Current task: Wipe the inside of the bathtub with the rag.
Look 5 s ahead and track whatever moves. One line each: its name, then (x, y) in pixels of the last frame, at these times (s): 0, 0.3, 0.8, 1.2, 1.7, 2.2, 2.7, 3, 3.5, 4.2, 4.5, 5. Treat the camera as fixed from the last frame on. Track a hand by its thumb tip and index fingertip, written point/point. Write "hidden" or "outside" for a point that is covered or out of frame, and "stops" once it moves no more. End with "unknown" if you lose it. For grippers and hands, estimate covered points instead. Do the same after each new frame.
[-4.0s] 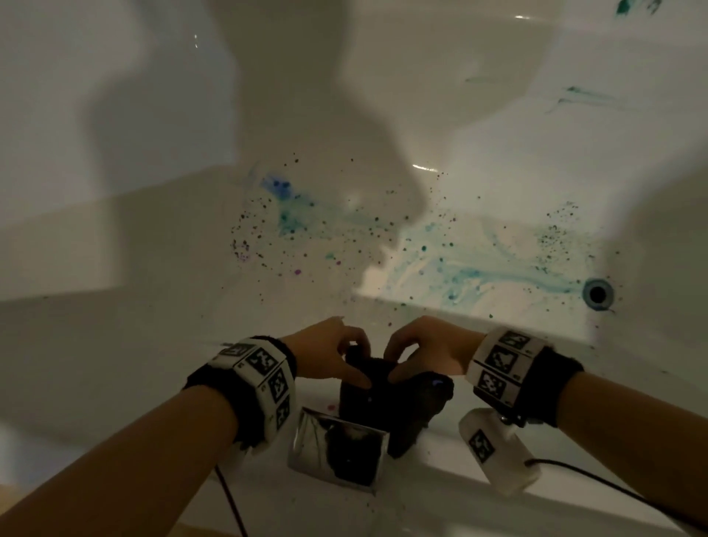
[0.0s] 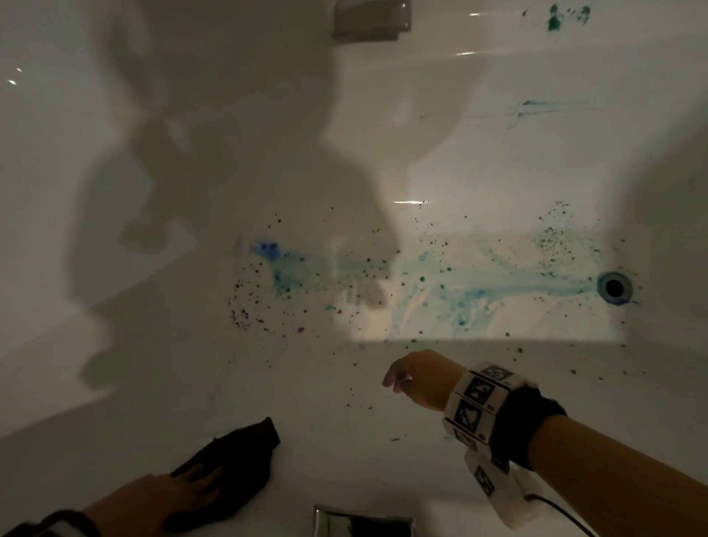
dark rag: hidden hidden (148, 415) (192, 434) (122, 381) (190, 475) (359, 382) (412, 408) (372, 379) (295, 256) (265, 167) (207, 159)
right hand: (407, 373)/(384, 379) (399, 370)/(377, 376) (350, 387)/(332, 387) (320, 392)/(303, 395) (349, 364)/(333, 367) (351, 363)/(336, 366) (398, 405)/(362, 328) (431, 409)/(436, 403) (363, 371)/(356, 344) (290, 248)/(295, 244) (274, 175)/(268, 160) (207, 154)/(212, 148)

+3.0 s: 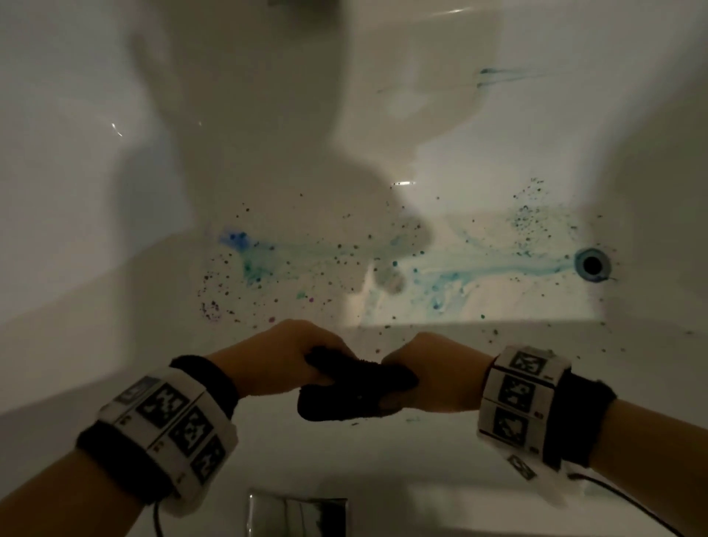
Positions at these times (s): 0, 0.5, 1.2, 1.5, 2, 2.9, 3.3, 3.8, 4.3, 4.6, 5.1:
dark rag: (354, 387) (318, 361) (254, 241) (224, 153) (161, 146) (181, 172) (199, 223) (198, 181) (189, 305) (160, 218) (138, 288)
left hand: (343, 374)/(362, 366) (132, 363)/(153, 359) (109, 283)/(111, 234) (135, 291)/(130, 228) (142, 289)/(131, 227) (139, 277)/(137, 228) (141, 280)/(139, 228) (140, 276)/(139, 228) (123, 273)/(97, 216) (116, 283)/(78, 216) (96, 294)/(87, 229)
right hand: (375, 389)/(385, 383) (305, 353)/(304, 325) (247, 233)/(255, 229) (233, 160)/(226, 145) (160, 140)/(166, 135) (199, 186)/(186, 169) (193, 242)/(194, 220) (197, 185)/(199, 171) (183, 307)/(189, 317) (174, 213)/(160, 197) (154, 297)/(126, 286)

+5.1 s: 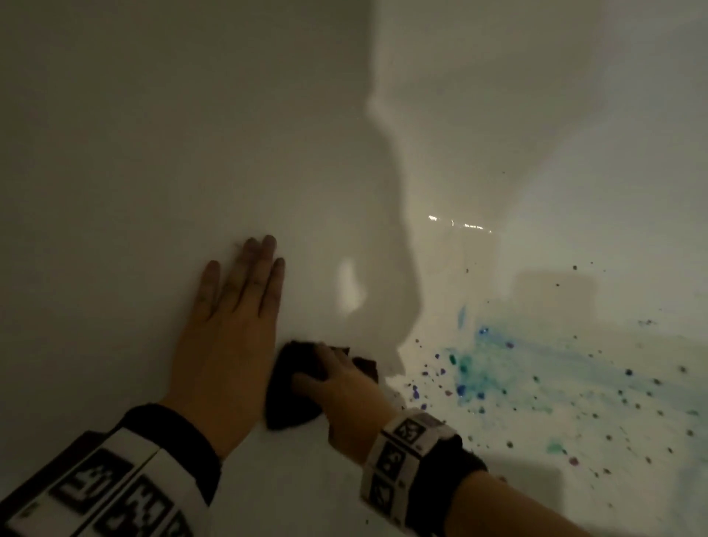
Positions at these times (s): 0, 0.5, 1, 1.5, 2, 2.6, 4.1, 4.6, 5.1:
dark rag: (304, 382) (488, 226) (415, 295) (450, 235) (382, 398) (234, 466) (398, 418) (329, 507) (419, 449)
left hand: (243, 391)/(264, 260) (227, 458)/(277, 320) (275, 408)/(288, 303) (276, 418)/(286, 306) (263, 409)/(293, 313) (134, 524)/(213, 357) outside/(229, 354) (258, 463)/(299, 355) (265, 447)/(292, 338)
right hand: (332, 410)/(281, 372) (511, 225)/(499, 202) (401, 286)/(415, 278) (441, 214)/(452, 218) (390, 429)/(371, 400) outside/(219, 444) (396, 432)/(400, 380) (319, 512)/(329, 481) (413, 430)/(409, 389)

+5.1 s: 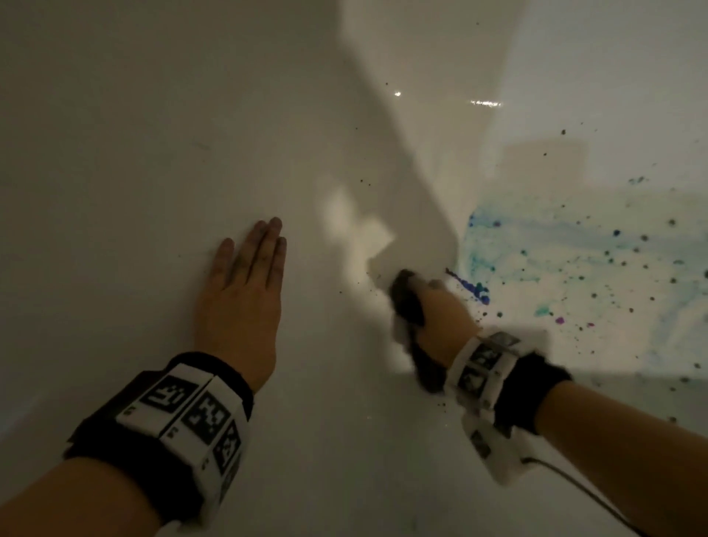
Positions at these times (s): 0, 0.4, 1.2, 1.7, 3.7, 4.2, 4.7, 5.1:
dark rag: (413, 323) (364, 287) (387, 261) (353, 212) outside (447, 224) outside (527, 103)
left hand: (270, 335)/(273, 234) (277, 338)/(271, 229) (289, 274)/(290, 153) (285, 270)/(292, 153) (284, 240)/(297, 151) (296, 238)/(303, 160) (378, 265)/(383, 202) (377, 267)/(382, 205)
right hand: (405, 308)/(399, 275) (359, 285)/(361, 242) (385, 238)/(381, 212) (351, 184)/(350, 163) outside (437, 268)/(428, 253) outside (521, 93)/(523, 69)

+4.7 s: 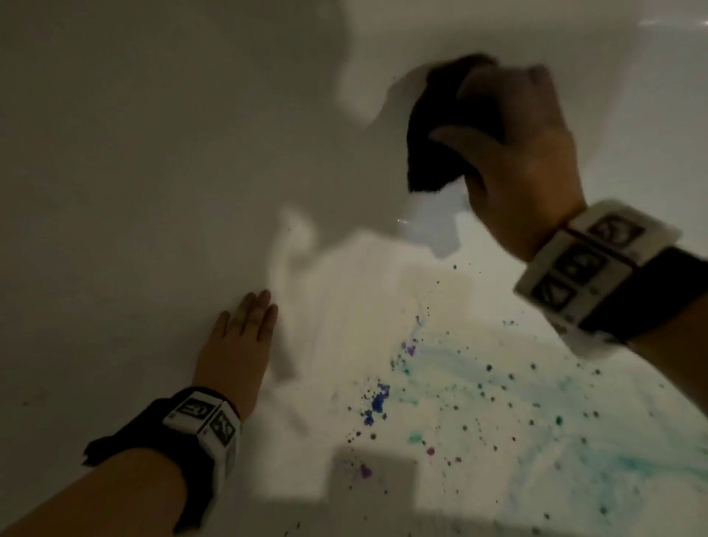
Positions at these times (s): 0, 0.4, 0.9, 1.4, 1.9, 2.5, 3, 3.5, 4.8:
dark rag: (451, 122) (426, 237) (428, 340) (411, 345) (373, 275) (343, 384) (297, 353) (315, 435) hidden
left hand: (252, 361)/(274, 294) (251, 364)/(274, 296) (245, 386)/(270, 300) (246, 374)/(270, 300) (227, 383)/(257, 296) (197, 419)/(217, 335) (188, 423)/(208, 338) (184, 457)/(225, 392) unknown
right hand: (443, 125)/(444, 97) (420, 229)/(426, 208) (439, 331)/(423, 311) (411, 369)/(387, 335) (371, 296)/(364, 261) (344, 362)/(335, 357) (304, 400)/(298, 404) (311, 471)/(290, 452) unknown

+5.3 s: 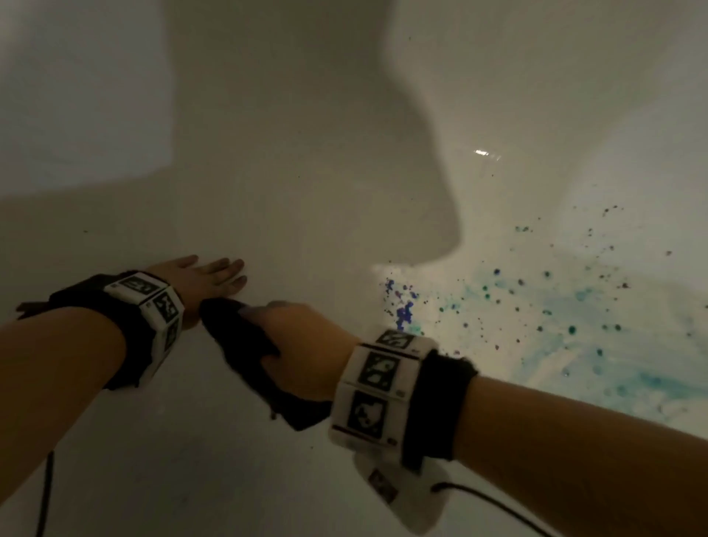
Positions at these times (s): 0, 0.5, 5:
dark rag: (254, 360) (196, 428) (308, 373)
left hand: (209, 310)/(244, 275) (187, 292)/(245, 270) (266, 417)/(270, 408)
right hand: (245, 339)/(236, 313) (195, 419)/(189, 392) (300, 386)/(305, 361)

